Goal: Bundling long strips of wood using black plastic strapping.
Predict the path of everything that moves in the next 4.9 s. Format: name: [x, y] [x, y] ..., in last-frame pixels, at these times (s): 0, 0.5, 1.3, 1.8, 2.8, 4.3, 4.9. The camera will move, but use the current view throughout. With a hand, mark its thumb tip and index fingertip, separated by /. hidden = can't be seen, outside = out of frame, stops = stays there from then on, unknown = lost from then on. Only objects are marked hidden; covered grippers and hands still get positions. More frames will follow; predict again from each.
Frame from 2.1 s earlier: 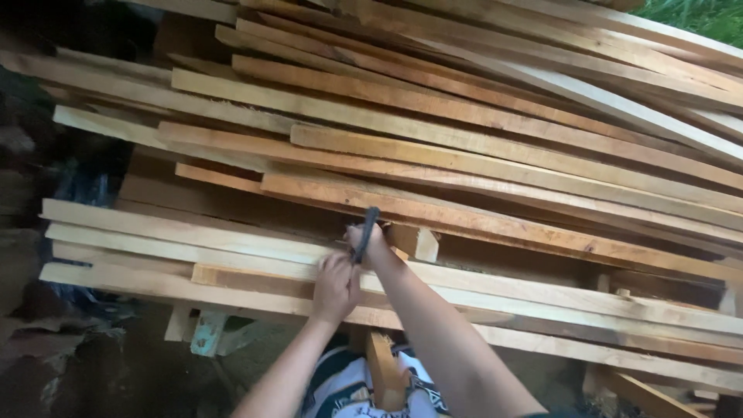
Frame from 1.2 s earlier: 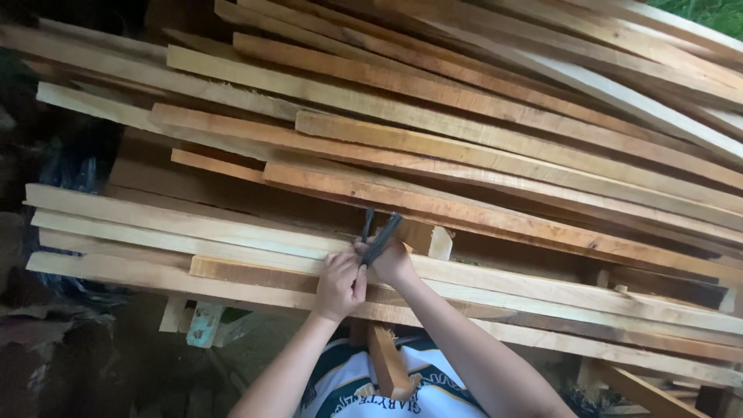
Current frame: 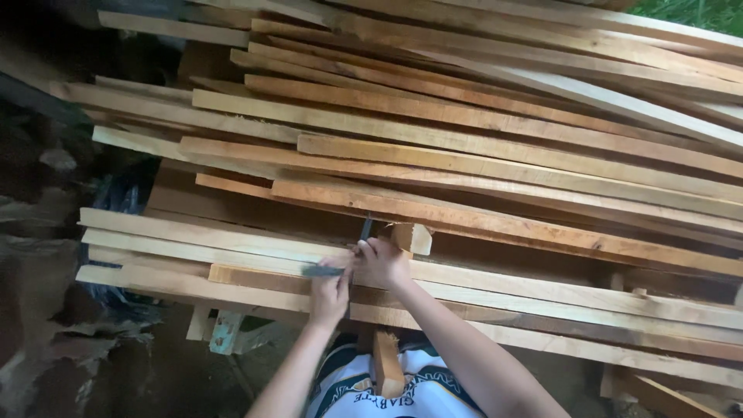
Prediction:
black plastic strap: [349, 267] [354, 259] [352, 247] [353, 243] [358, 252] [356, 243] [355, 242]
left hand: [353, 265]/[358, 266] [367, 272]/[363, 279] [351, 230]/[347, 249] [346, 220]/[347, 243] [369, 273]/[368, 288] [364, 225]/[353, 244] [345, 257]/[350, 250]
right hand: [356, 243]/[367, 257] [356, 238]/[354, 243] [356, 230]/[355, 236] [360, 233]/[366, 242] [353, 235]/[355, 243] stops

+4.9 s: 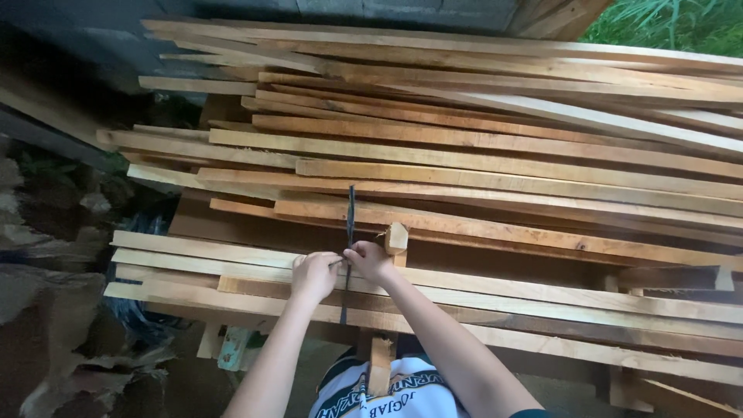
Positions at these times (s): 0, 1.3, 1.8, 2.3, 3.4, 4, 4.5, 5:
left hand: [339, 266]/[344, 261] [343, 261]/[344, 258] [345, 258]/[343, 256] [346, 255]/[344, 253] [344, 236]/[342, 245] [351, 253]/[348, 254] [353, 256]/[351, 256] [349, 259]/[350, 259]
right hand: [345, 254]/[350, 258] [352, 259]/[352, 257] [346, 266]/[355, 259] [347, 264]/[357, 259] [341, 266]/[350, 248] [344, 236]/[344, 247] [350, 234]/[349, 245] [344, 252]/[343, 255]

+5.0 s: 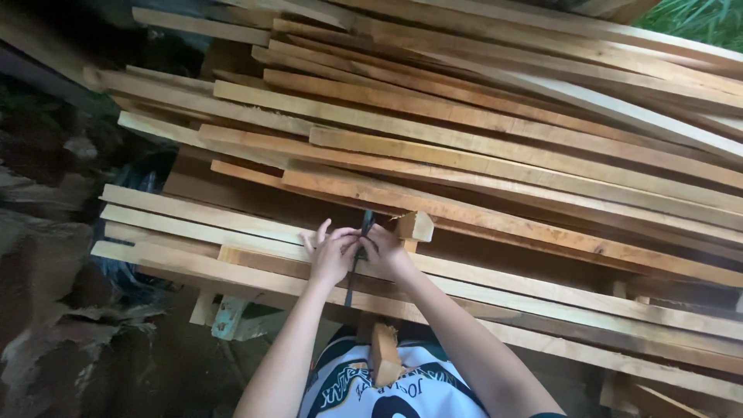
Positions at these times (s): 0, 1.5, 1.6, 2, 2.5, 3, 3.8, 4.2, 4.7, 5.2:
black plastic strap: [359, 244] [345, 256] stops
left hand: [360, 245]/[361, 244] [356, 257]/[349, 238] [358, 275]/[348, 254] [360, 284]/[348, 261] [365, 285]/[343, 258] [354, 290]/[337, 260] [116, 267]/[75, 243] [134, 255]/[94, 229] [138, 256]/[101, 232] [142, 257]/[107, 232]
right hand: [357, 238]/[355, 241] [359, 282]/[370, 247] [357, 294]/[373, 252] [360, 301]/[375, 254] [363, 302]/[372, 255] [359, 295]/[362, 248] [132, 273]/[155, 280] [205, 260]/[205, 259] [216, 269]/[219, 274] [204, 274]/[210, 279]

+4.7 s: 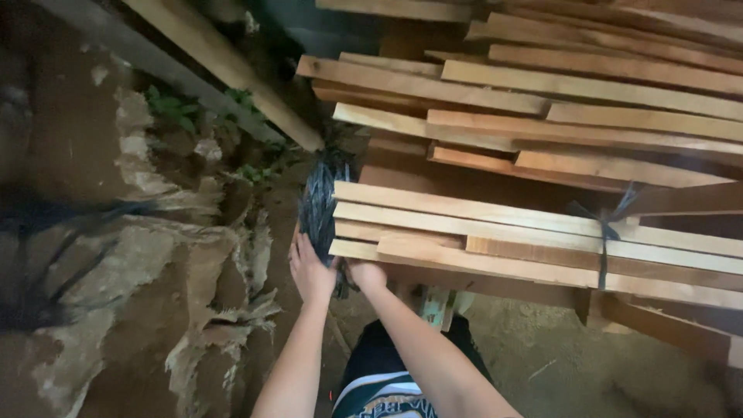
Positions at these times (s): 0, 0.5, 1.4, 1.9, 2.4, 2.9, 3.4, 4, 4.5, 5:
black plastic strap: [346, 274] [370, 281] [481, 303] [526, 342] [712, 362] outside outside outside outside outside
left hand: [342, 258]/[305, 234] [340, 259]/[307, 234] [435, 303]/[432, 298] [524, 342]/[529, 341] outside/[677, 416] outside outside outside outside outside
right hand: [361, 267]/[361, 272] [375, 273]/[378, 278] [481, 316]/[480, 319] [553, 367]/[534, 345] outside/[739, 395] outside outside outside outside outside

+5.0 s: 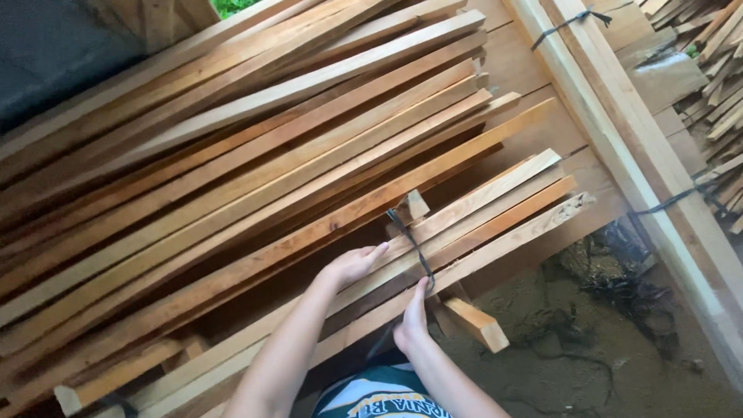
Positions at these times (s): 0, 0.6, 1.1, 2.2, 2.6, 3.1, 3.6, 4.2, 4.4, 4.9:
black plastic strap: [431, 281] [433, 278] [430, 282] [428, 289] [434, 312] [435, 353] [392, 307] [368, 236] [367, 229] [362, 231]
left hand: [385, 246]/[380, 254] [391, 247]/[385, 252] [391, 245]/[385, 255] [383, 319]/[365, 255] [384, 321]/[365, 256] [384, 317]/[366, 254] [395, 296]/[365, 250] [373, 244]/[373, 251] [370, 232]/[375, 231] [362, 238]/[367, 233]
right hand: [430, 280]/[406, 283] [427, 280]/[399, 279] [427, 282]/[402, 289] [426, 288]/[419, 298] [433, 345]/[425, 344] [440, 367]/[440, 366] [395, 307]/[398, 308] [390, 311]/[392, 313] [392, 311]/[395, 313] [397, 323]/[406, 337]

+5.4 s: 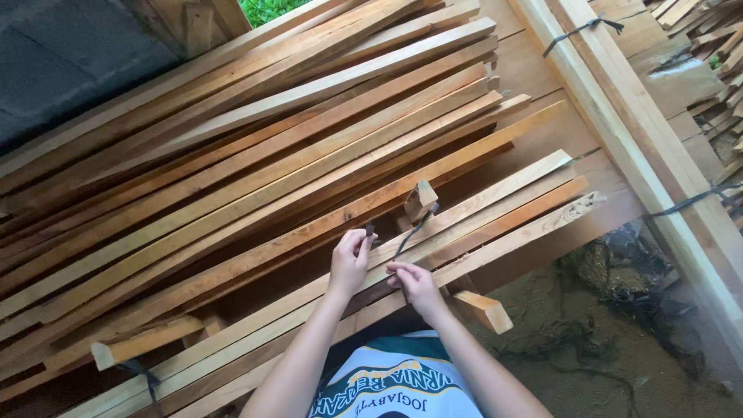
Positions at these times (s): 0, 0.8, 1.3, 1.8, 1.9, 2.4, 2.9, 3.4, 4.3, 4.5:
black plastic strap: [395, 258] [381, 241] [376, 238] [373, 231] [376, 232] [379, 242] [376, 244] [374, 242] [373, 258] [370, 260]
left hand: [371, 238]/[376, 239] [369, 249]/[380, 248] [381, 237]/[384, 239] [375, 225]/[383, 226] [380, 234]/[384, 240] [376, 243]/[378, 239] [373, 243]/[374, 246] [375, 234]/[378, 241] [359, 232]/[367, 236] [356, 234]/[365, 239]
right hand: [400, 269]/[389, 263] [378, 250]/[374, 243] [370, 253]/[365, 248] [374, 239]/[366, 243] [376, 238]/[370, 244] [387, 232]/[380, 237] [386, 248]/[376, 241] [375, 246]/[376, 243] [379, 266]/[374, 268] [379, 273]/[373, 275]

